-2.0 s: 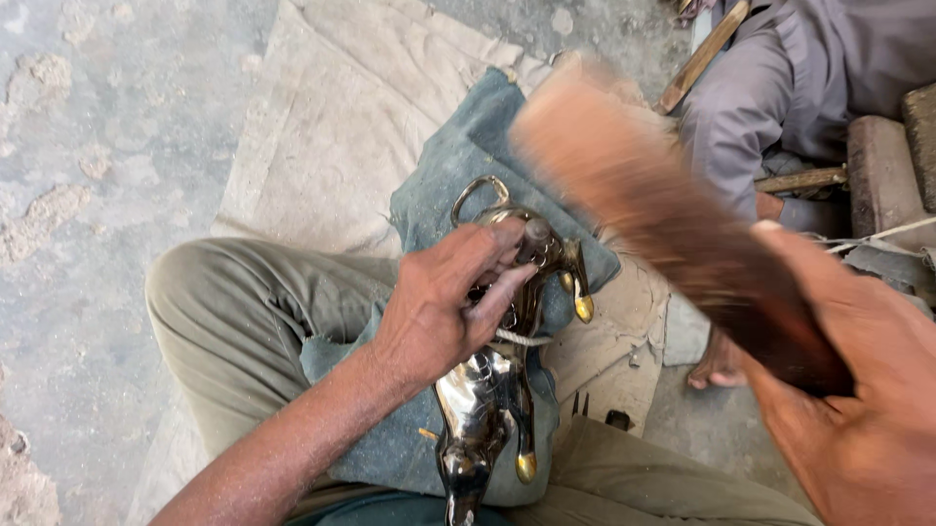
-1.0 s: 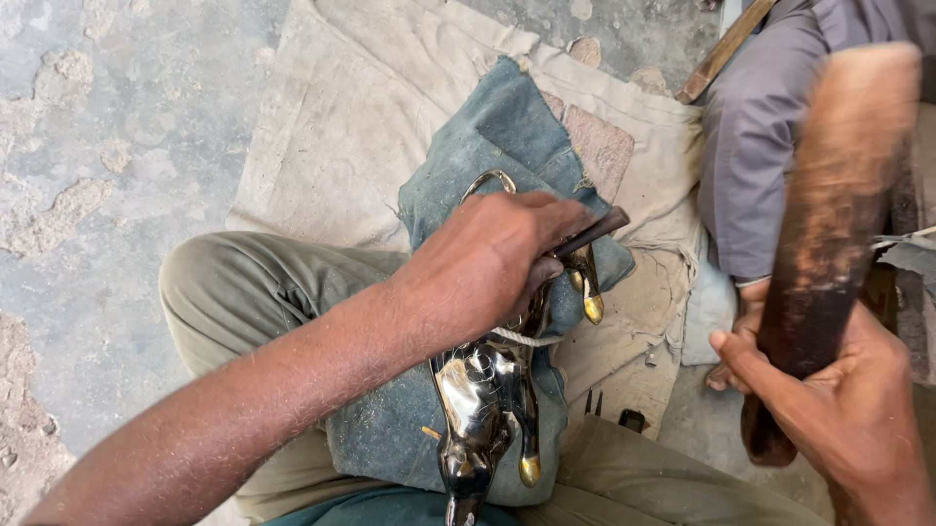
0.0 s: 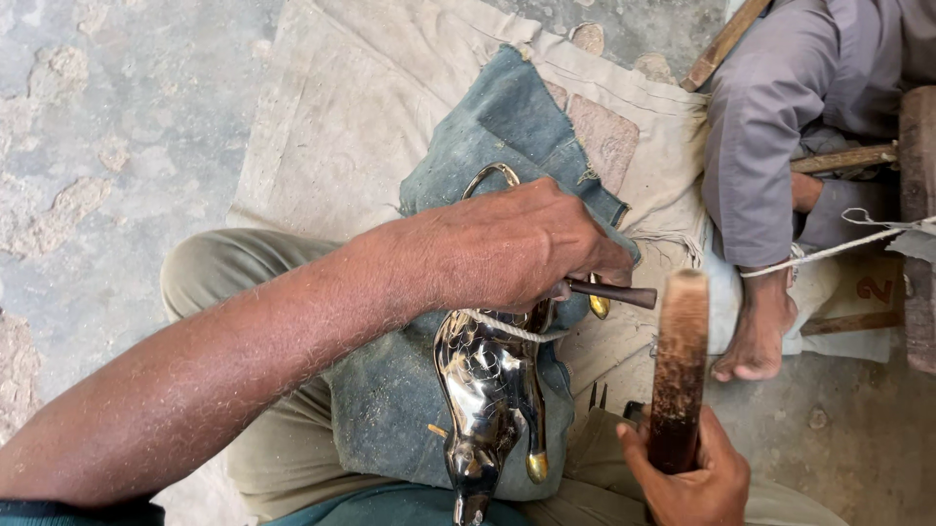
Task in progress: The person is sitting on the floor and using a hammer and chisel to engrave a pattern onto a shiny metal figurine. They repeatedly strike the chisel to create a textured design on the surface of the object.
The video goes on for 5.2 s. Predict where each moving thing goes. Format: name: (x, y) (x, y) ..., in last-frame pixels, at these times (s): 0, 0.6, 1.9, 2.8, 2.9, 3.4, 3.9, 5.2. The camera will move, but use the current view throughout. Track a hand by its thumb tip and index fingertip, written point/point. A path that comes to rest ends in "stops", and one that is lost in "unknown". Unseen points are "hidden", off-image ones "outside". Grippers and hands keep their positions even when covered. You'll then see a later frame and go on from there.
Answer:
wooden mallet stick: (679, 377) (752, 443) (645, 177) (646, 208) (683, 129) (780, 215) (818, 337) (662, 127)
dark metal chisel: (607, 291) (581, 238) (505, 208) (510, 230) (524, 216) (579, 228) (592, 285) (496, 216)
left hand: (588, 274)/(637, 266) (554, 268)/(584, 222) (511, 253)/(498, 201) (519, 265)/(512, 217) (526, 265)/(520, 199) (549, 270)/(572, 223) (558, 309)/(611, 264) (493, 267)/(492, 202)
right hand: (631, 432)/(660, 415) (613, 418)/(639, 395) (742, 222)/(716, 155) (714, 264)/(727, 193) (745, 261)/(767, 219) (715, 319)/(738, 287) (682, 392)/(713, 375) (713, 231)/(694, 153)

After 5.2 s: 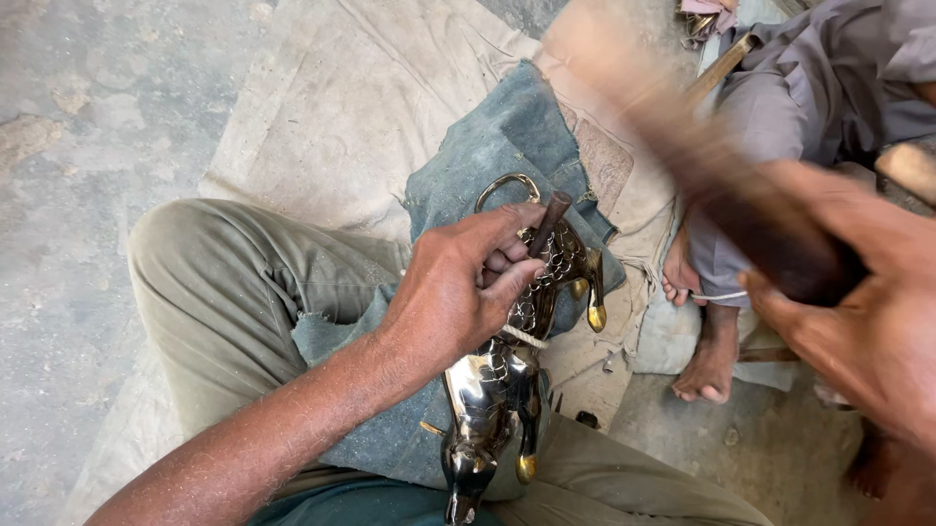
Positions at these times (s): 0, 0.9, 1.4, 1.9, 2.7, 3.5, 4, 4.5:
wooden mallet stick: (709, 168) (747, 114) (785, 232) (816, 435) (636, 511) outside (600, 461) (769, 386)
dark metal chisel: (546, 226) (518, 237) (584, 255) (602, 324) (342, 267) (534, 218) (678, 181) (683, 198)
left hand: (537, 274)/(544, 212) (529, 276)/(517, 238) (563, 294)/(584, 245) (562, 343)/(625, 317) (342, 297)/(355, 269) unknown
right hand: (740, 265)/(736, 195) (719, 214)/(749, 107) (733, 334)/(754, 291) (667, 420)/(701, 410) (560, 455)/(580, 450) (570, 465)/(586, 459) (556, 439)/(569, 425) (645, 421)/(666, 401)

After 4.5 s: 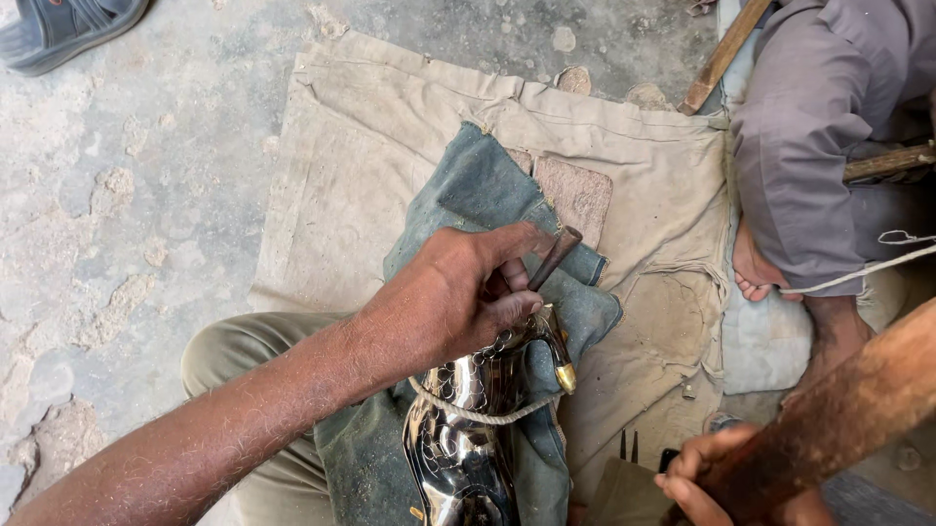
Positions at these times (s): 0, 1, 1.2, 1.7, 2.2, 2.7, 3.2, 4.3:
wooden mallet stick: (826, 424) (735, 208) (875, 297) (677, 177) (691, 194) (805, 306) (798, 421) outside
dark metal chisel: (550, 263) (524, 274) (510, 264) (513, 261) (538, 263) (587, 290) (603, 327) (576, 378)
left hand: (534, 307)/(545, 264) (519, 315)/(519, 262) (522, 307)/(509, 270) (525, 307)/(509, 261) (534, 306)/(523, 264) (551, 318)/(582, 265) (566, 300)/(625, 293) (553, 351)/(597, 369)
right hand: (672, 480)/(693, 453) (763, 322)/(792, 341) (777, 321)/(795, 327) (744, 279)/(721, 214) (723, 306)/(715, 239) (717, 401)/(747, 354) (666, 461)/(691, 446) (617, 488)/(647, 496)

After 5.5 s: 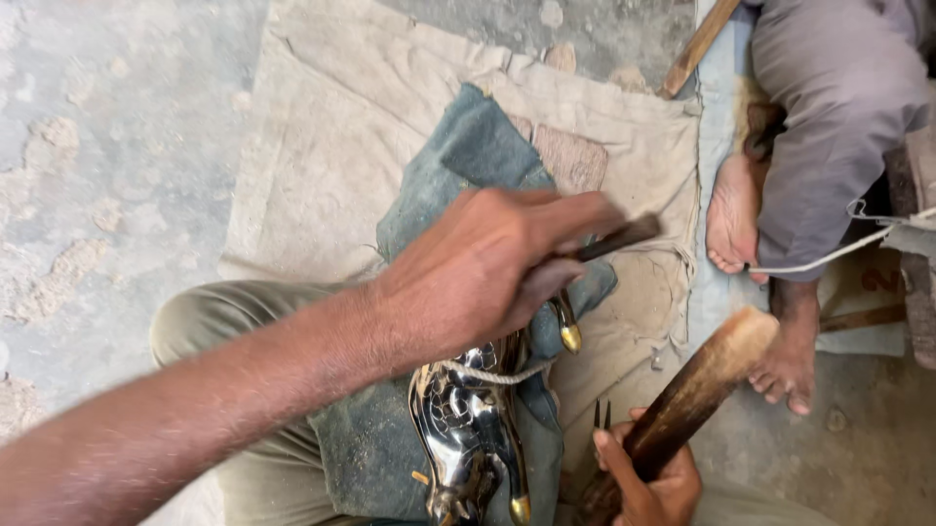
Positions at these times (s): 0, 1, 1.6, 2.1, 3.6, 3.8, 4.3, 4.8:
wooden mallet stick: (684, 409) (709, 261) (721, 258) (761, 172) (869, 288) (871, 196) (766, 190) (902, 196)
dark metal chisel: (611, 241) (578, 251) (566, 247) (566, 247) (615, 259) (592, 248) (545, 237) (574, 248)
left hand: (584, 261)/(611, 229) (583, 281)/(581, 223) (576, 278)/(561, 232) (584, 277)/(564, 241) (589, 287)/(617, 226) (573, 286)/(592, 239) (553, 280)/(544, 229) (569, 292)/(573, 238)
right hand: (605, 433)/(636, 416) (803, 315)/(796, 236) (815, 316)/(814, 247) (809, 289)/(815, 231) (765, 362)/(800, 326) (773, 328)/(769, 256) (773, 323)/(778, 245) (779, 338)/(798, 254)

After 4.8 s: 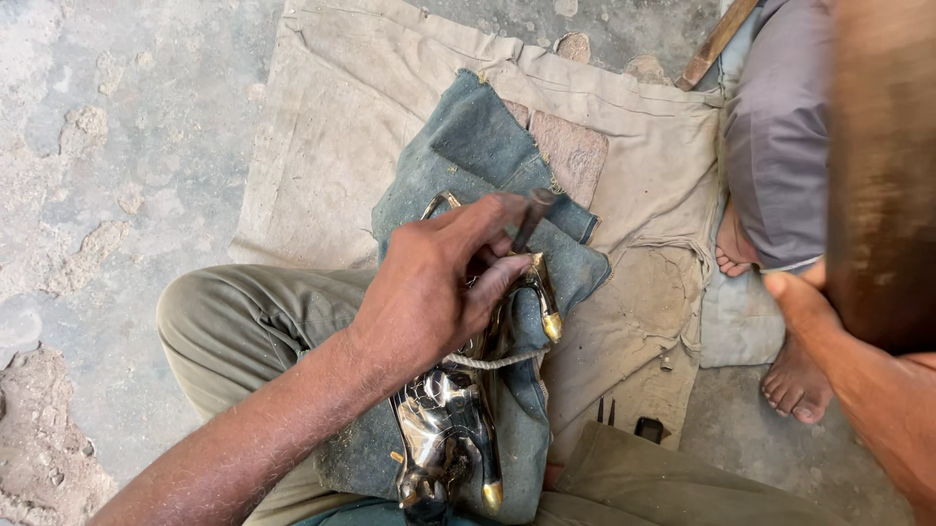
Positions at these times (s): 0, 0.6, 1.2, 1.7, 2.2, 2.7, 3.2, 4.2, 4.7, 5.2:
wooden mallet stick: (885, 175) (724, 386) (676, 403) (650, 400) (646, 438) (641, 494) outside (683, 392) (661, 242) (654, 387)
dark metal chisel: (528, 224) (620, 255) (618, 272) (615, 284) (670, 186) (242, 260) (257, 323) (369, 270) (365, 266) (395, 306)
left hand: (523, 269)/(526, 213) (588, 273)/(635, 237) (577, 266)/(619, 258) (574, 269)/(598, 267) (586, 193)/(622, 177) (241, 279)/(241, 250) (292, 338)/(292, 303) (362, 308)/(377, 255) (357, 299)/(366, 243) (374, 312)/(408, 285)
right hand: (754, 326)/(776, 238) (706, 468)/(684, 378) (574, 452)/(617, 429) (572, 452)/(596, 432) (577, 474)/(583, 448) (581, 472)/(589, 461) (510, 491)/(535, 464) (562, 448)/(598, 411) (601, 281)/(616, 267) (632, 416)/(666, 401)

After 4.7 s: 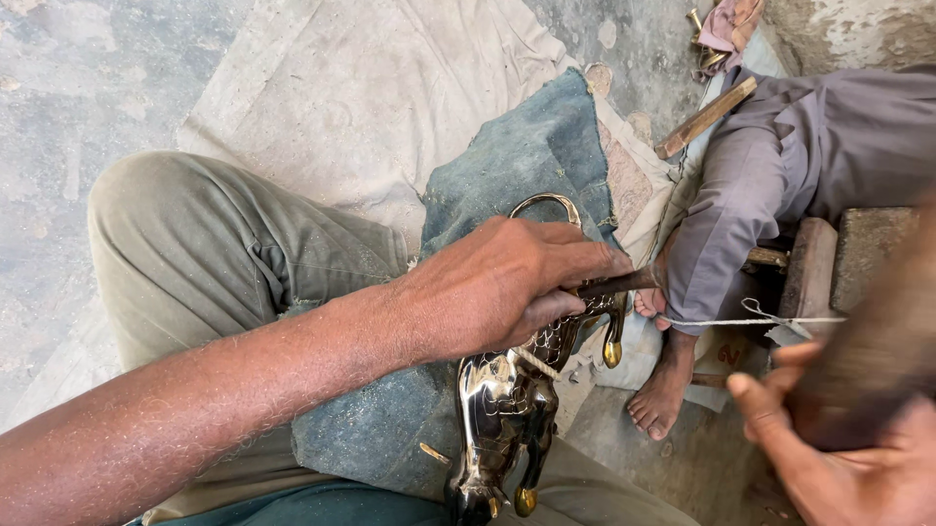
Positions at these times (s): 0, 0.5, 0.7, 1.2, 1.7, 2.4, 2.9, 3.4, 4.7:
wooden mallet stick: (870, 351) (698, 428) (763, 514) (809, 511) (690, 448) (840, 377) (891, 173) (722, 140) (732, 410)
dark metal chisel: (614, 285) (622, 332) (610, 350) (636, 336) (626, 361) (605, 303) (555, 239) (534, 237) (602, 332)
left hand: (585, 314)/(626, 263) (581, 327)/(644, 317) (571, 344)/(629, 343) (608, 311)/(645, 312) (632, 332)/(634, 338) (578, 326)/(631, 284) (546, 283)/(555, 215) (535, 281)/(532, 218) (559, 346)/(625, 310)
right hand: (792, 360)/(786, 347) (673, 448)/(707, 442) (672, 459)/(674, 482) (662, 475)/(707, 452) (640, 455)/(670, 459) (756, 438)/(790, 430) (767, 311)/(795, 248) (761, 247)/(748, 196) (702, 436)/(741, 414)

